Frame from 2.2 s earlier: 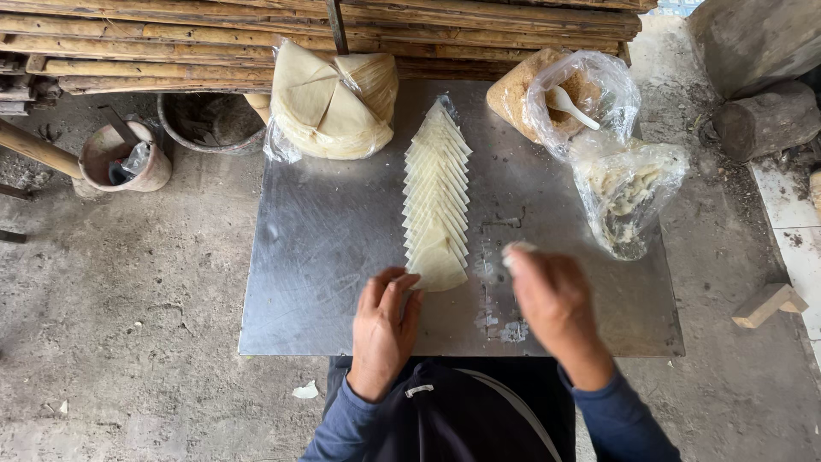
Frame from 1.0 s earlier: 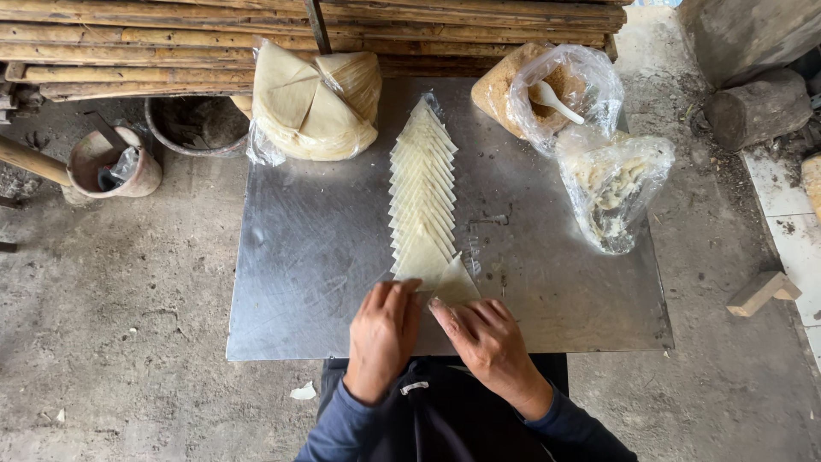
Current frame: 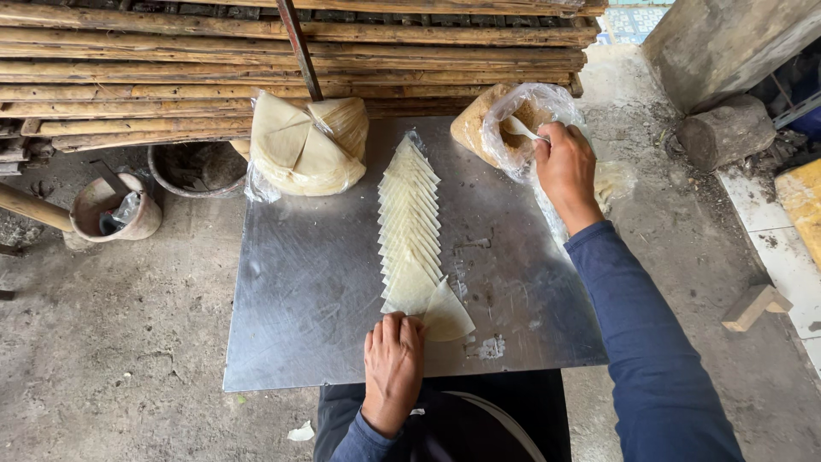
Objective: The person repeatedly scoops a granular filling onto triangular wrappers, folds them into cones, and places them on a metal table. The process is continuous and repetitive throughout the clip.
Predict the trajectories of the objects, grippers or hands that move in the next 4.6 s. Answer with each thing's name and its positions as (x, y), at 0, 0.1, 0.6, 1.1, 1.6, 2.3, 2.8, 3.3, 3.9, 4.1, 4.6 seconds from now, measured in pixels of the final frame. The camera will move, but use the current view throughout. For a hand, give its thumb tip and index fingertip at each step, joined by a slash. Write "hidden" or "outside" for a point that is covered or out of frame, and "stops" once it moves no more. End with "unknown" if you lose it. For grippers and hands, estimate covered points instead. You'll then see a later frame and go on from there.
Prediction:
white plastic spoon: (523, 130) (522, 129) (524, 140) (538, 130) (534, 109) (536, 129) (533, 136) (545, 157) (460, 313) (453, 316) (447, 319)
right hand: (538, 141)/(543, 133) (539, 137)/(541, 133) (543, 141)/(540, 140) (565, 135)/(557, 135) (544, 129)/(539, 113) (558, 138)/(554, 129) (563, 141)/(552, 135) (587, 172)/(578, 164) (508, 316)/(497, 307) (499, 326)/(491, 314) (494, 336)/(484, 330)

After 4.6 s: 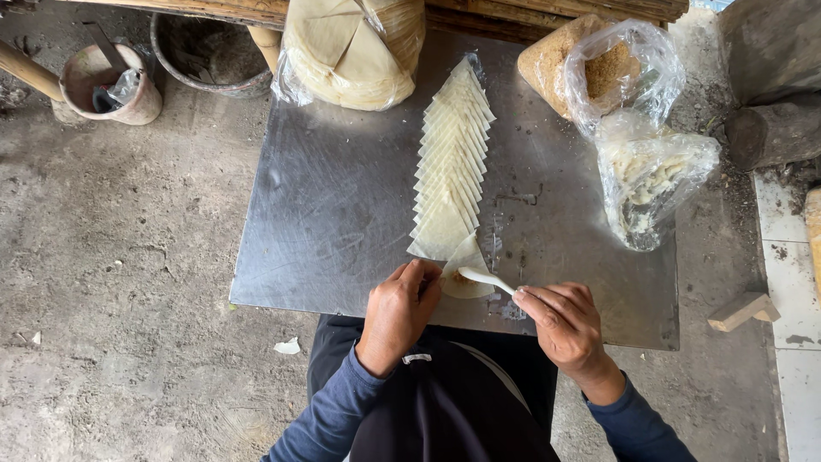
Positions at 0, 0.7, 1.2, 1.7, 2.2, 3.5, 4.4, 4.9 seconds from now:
white plastic spoon: (485, 278) (482, 276) (643, 136) (609, 90) stops
left hand: (439, 281)/(433, 272) (438, 281)/(435, 273) (441, 284)/(435, 276) (439, 285)/(437, 278) (445, 288)/(446, 276) (457, 291)/(459, 276) (463, 299)/(461, 276) (451, 307)/(458, 292)
right hand: (523, 302)/(517, 295) (524, 302)/(519, 293) (684, 175)/(687, 162) (602, 175)/(615, 140) (491, 299)/(495, 281) (475, 293)/(475, 277) (479, 295)/(475, 276) (482, 306)/(481, 293)

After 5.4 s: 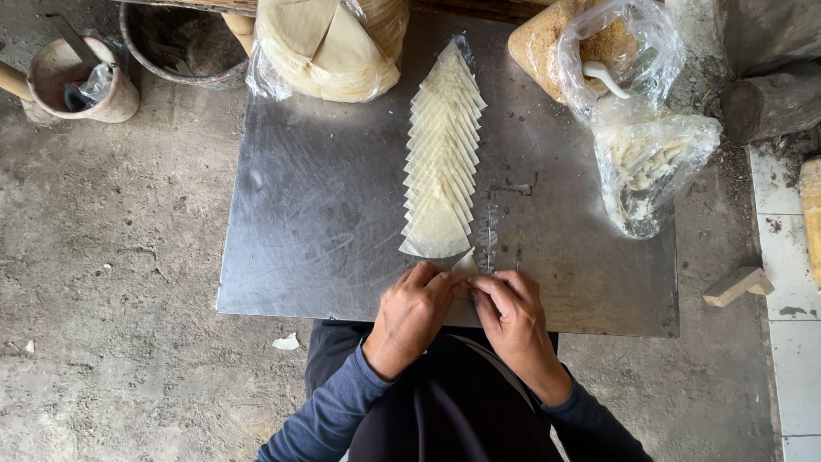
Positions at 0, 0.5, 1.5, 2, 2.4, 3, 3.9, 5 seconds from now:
left hand: (454, 289)/(457, 273) (456, 284)/(447, 275) (453, 291)/(448, 285) (454, 286)/(444, 277) (450, 286)/(447, 276) (452, 278)/(448, 269) (447, 274)/(451, 253) (448, 278)/(455, 255)
right hand: (476, 293)/(476, 281) (472, 302)/(465, 288) (467, 299)/(467, 289) (463, 300)/(466, 285) (465, 295)/(468, 276) (468, 290)/(471, 269) (469, 280)/(468, 264) (460, 292)/(475, 250)

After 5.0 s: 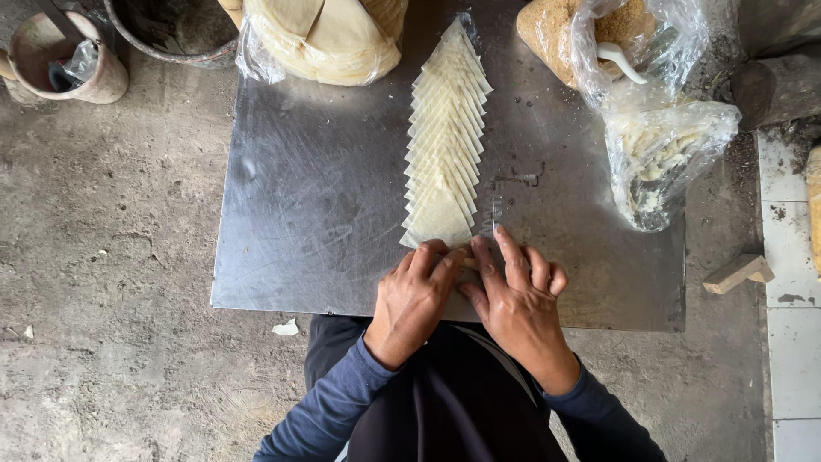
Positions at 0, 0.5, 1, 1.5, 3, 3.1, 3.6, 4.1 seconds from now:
triangular pastry wrapper: (468, 262) (476, 270) (486, 306) (481, 350) hidden hidden hidden hidden
triangular pastry wrapper: (437, 221) (437, 221) (437, 221) (437, 221) (437, 221) (425, 216) (514, 152) (483, 261)
left hand: (451, 274)/(458, 250) (462, 277)/(460, 261) (468, 309)/(467, 297) (406, 307)/(405, 287) (409, 248)/(397, 244) (409, 248)/(398, 242) (422, 263)/(415, 243) (447, 284)/(441, 262)
right hand: (463, 287)/(479, 244) (480, 287)/(485, 256) (482, 316)/(490, 296) (492, 355)/(489, 344) (431, 257)/(428, 241) (434, 249)/(431, 235) (525, 151)/(523, 147) (481, 298)/(476, 276)

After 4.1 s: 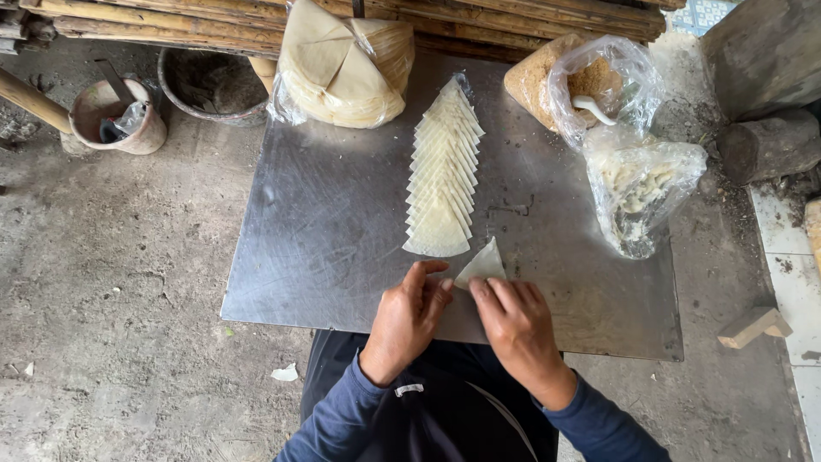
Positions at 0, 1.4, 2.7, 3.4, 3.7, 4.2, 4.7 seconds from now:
white plastic spoon: (591, 109) (591, 92) (504, 280) (498, 285) (488, 284) (506, 278) (592, 188)
triangular pastry wrapper: (482, 267) (477, 285) stops
left hand: (448, 285)/(444, 266) (451, 293)/(441, 283) stops
right hand: (481, 300)/(475, 277) (609, 100)/(610, 100) (547, 295)/(543, 286) (538, 309)/(532, 300) (529, 309)/(524, 299) (550, 304)/(545, 298) (642, 222)/(640, 217)

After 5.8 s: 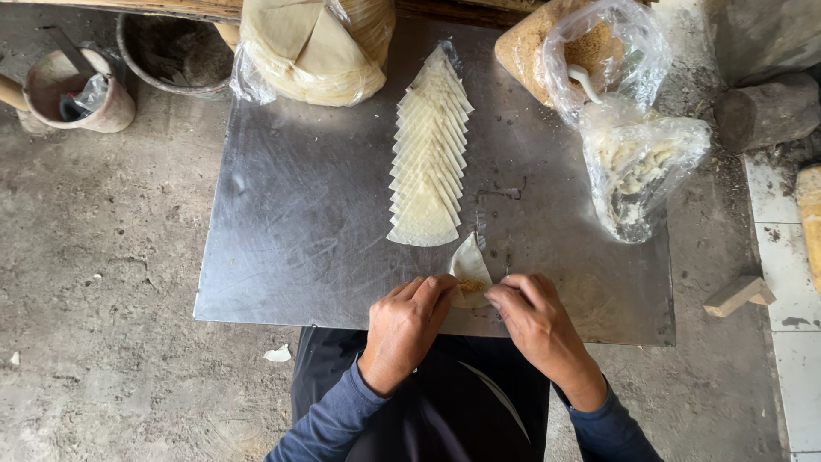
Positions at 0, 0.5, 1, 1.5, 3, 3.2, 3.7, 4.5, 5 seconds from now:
left hand: (454, 294)/(449, 283) (458, 294)/(452, 283) (460, 296)/(456, 285) (456, 299)/(456, 285) (462, 292)/(459, 280) (458, 286)/(458, 271) (458, 293)/(456, 279) (453, 279)/(449, 272) (455, 271)/(450, 262)
right hand: (495, 309)/(492, 293) (496, 304)/(501, 292) (506, 301)/(503, 287) (475, 301)/(478, 284) (485, 293)/(480, 280) (481, 290)/(482, 273) (474, 295)/(473, 284) (471, 293)/(472, 272) (472, 282)/(476, 261)

